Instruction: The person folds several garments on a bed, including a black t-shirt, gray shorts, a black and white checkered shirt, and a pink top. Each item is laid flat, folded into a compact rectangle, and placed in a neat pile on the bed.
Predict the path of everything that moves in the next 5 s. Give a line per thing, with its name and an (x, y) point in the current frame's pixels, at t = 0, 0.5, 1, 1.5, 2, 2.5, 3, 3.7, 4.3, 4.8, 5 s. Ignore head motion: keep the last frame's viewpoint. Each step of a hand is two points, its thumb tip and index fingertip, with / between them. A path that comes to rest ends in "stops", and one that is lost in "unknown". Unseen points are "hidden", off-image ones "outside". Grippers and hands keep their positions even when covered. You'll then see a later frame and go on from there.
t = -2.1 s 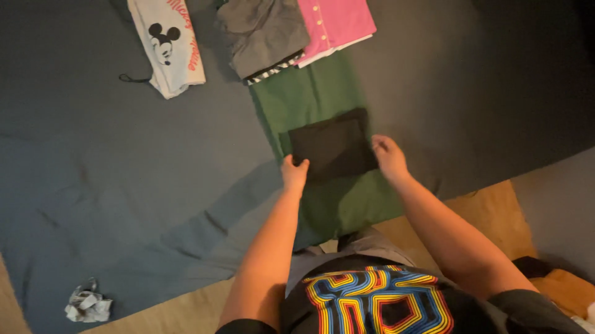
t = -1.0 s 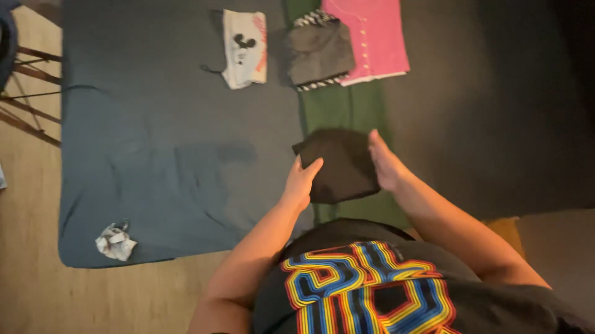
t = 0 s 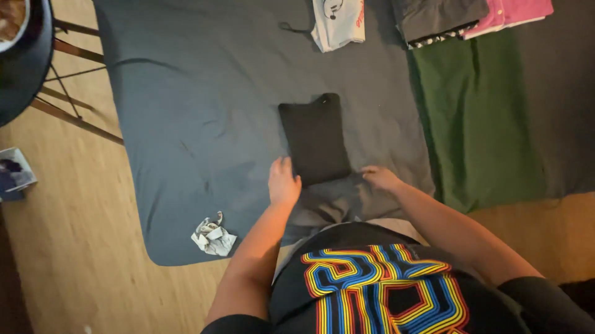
gray t-shirt: (439, 16) (439, 16) (439, 16) (439, 16) (448, 12) (480, 118) (441, 180) (541, 181) outside (594, 167) (579, 153)
left hand: (298, 178)/(288, 159) (349, 175)/(357, 155) (429, 131)/(428, 102) (435, 134)/(422, 117) (408, 85)/(394, 81) (425, 102)/(406, 81) (423, 134)/(437, 111) (571, 120)/(577, 113) (536, 163)/(552, 148) (592, 148)/outside (512, 136)/(547, 107)
right hand: (362, 172)/(359, 167) (367, 172)/(361, 160) (448, 99)/(444, 88) (465, 28)/(455, 27) (497, 32)/(479, 31) outside/(573, 131) (570, 152)/(551, 123) outside outside outside outside

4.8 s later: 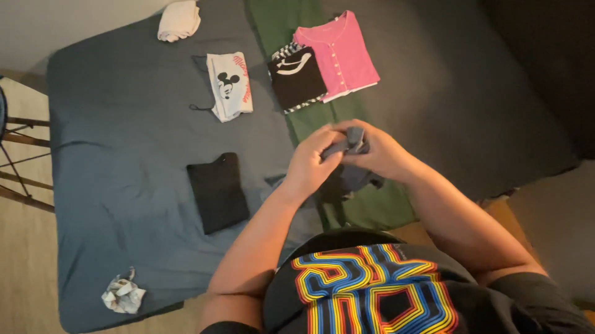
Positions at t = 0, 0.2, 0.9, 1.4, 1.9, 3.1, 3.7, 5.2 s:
gray t-shirt: (349, 167) (344, 160) (331, 104) (300, 150) (302, 149) (297, 140) (311, 141) (310, 144)
left hand: (337, 154)/(342, 139) (299, 154)/(305, 130) (256, 150)/(273, 134) (324, 209)/(327, 203) (343, 194)/(346, 193) (320, 171)/(320, 163) (288, 205)/(283, 187) (267, 169)/(262, 168)
right hand: (336, 160)/(341, 131) (357, 139)/(366, 125) (429, 90)/(441, 60) (391, 191)/(384, 181) (390, 183)/(390, 179) (383, 142)/(386, 140) (363, 164)/(362, 155) (361, 143)/(362, 135)

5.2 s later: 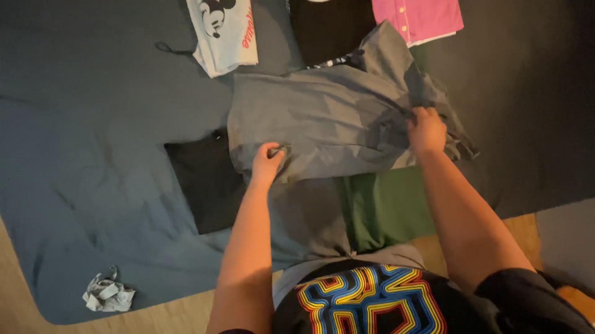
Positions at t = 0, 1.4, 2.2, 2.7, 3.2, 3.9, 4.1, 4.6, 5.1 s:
gray t-shirt: (339, 119) (369, 165) (377, 167) (368, 190) (362, 188) (357, 195) (354, 191) (359, 185) (361, 181)
left hand: (280, 152)/(273, 147) (327, 228)/(322, 209) (361, 137)/(354, 136) (366, 203)/(366, 193) (322, 176)/(323, 173) (278, 192)/(270, 185) (264, 179)/(261, 180) (243, 177)/(242, 177) (261, 193)/(252, 186)
right hand: (408, 125)/(412, 114) (478, 191)/(469, 167) (432, 103)/(435, 97) (448, 180)/(447, 169) (365, 191)/(369, 187) (351, 174)/(355, 164) (346, 169)/(352, 161) (343, 181)/(342, 160) (327, 219)/(318, 196)

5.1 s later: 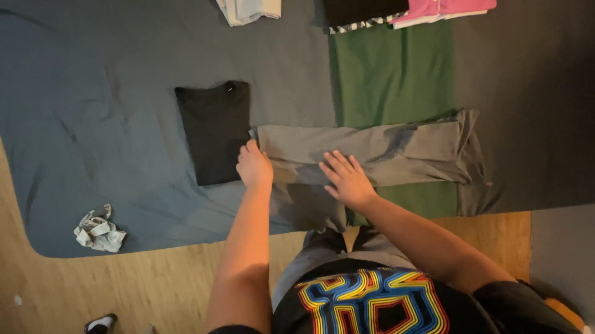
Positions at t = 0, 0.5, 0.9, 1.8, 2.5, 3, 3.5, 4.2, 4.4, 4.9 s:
gray t-shirt: (367, 154) (370, 154) (365, 156) (384, 152) (422, 153) (475, 145) (416, 131) (209, 144) (221, 128) (232, 132)
left hand: (265, 154)/(257, 145) (290, 164)/(271, 153) (273, 165)/(259, 164) (330, 160)/(314, 153) (384, 164)/(372, 154) (471, 179)/(468, 163) (416, 164)/(379, 143) (187, 149)/(174, 135) (207, 159)/(199, 152) (209, 173)/(204, 163)
right hand: (328, 188)/(322, 164) (336, 185)/(333, 163) (313, 181)/(312, 167) (387, 169)/(395, 150) (449, 151)/(450, 140) (497, 144)/(461, 145) (439, 111)/(410, 115) (228, 141)/(243, 127) (240, 152)/(264, 146) (259, 168)/(272, 155)

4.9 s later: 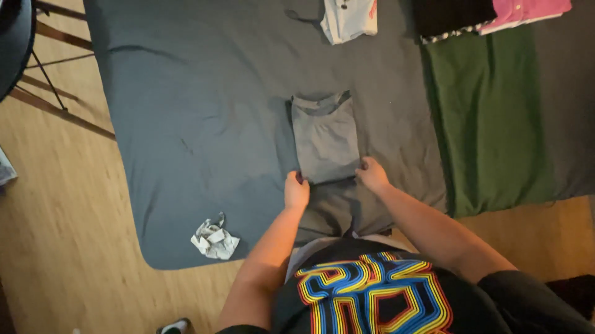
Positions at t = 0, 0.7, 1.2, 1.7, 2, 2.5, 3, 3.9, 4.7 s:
black shirt with white trim: (454, 16) (454, 16) (454, 16) (454, 16) (454, 16) (454, 16) (454, 16) (430, 108) (395, 146)
left hand: (306, 180)/(299, 171) (371, 166)/(375, 148) (455, 122)/(455, 100) (444, 139)/(432, 119) (447, 139)/(435, 121) (446, 133)/(443, 117) (443, 134)/(439, 121) (489, 72)/(490, 51) (518, 147)/(538, 161)
right hand: (353, 171)/(361, 159) (382, 170)/(377, 152) (469, 108)/(464, 89) (481, 45)/(476, 40) (470, 46)/(459, 44) (463, 40)/(458, 37) (460, 46)/(457, 36) (524, 137)/(500, 146) (477, 154)/(496, 138)

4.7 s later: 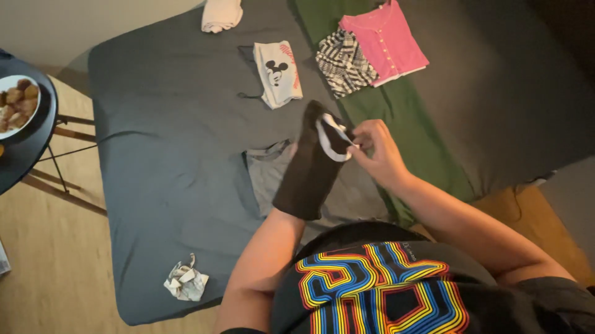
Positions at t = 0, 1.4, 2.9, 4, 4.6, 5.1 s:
black shirt with white trim: (314, 162) (383, 127) (433, 66) (380, 110) (363, 144) (362, 151)
left hand: (322, 121)/(332, 126) (338, 141)/(339, 128) (424, 79)/(425, 62) (388, 155)/(390, 149) (366, 188)/(362, 188) (343, 197)/(340, 192)
right hand: (348, 147)/(355, 134) (444, 88)/(450, 79) outside (495, 105)/(483, 110) (422, 147)/(415, 142) (422, 154)/(423, 151)

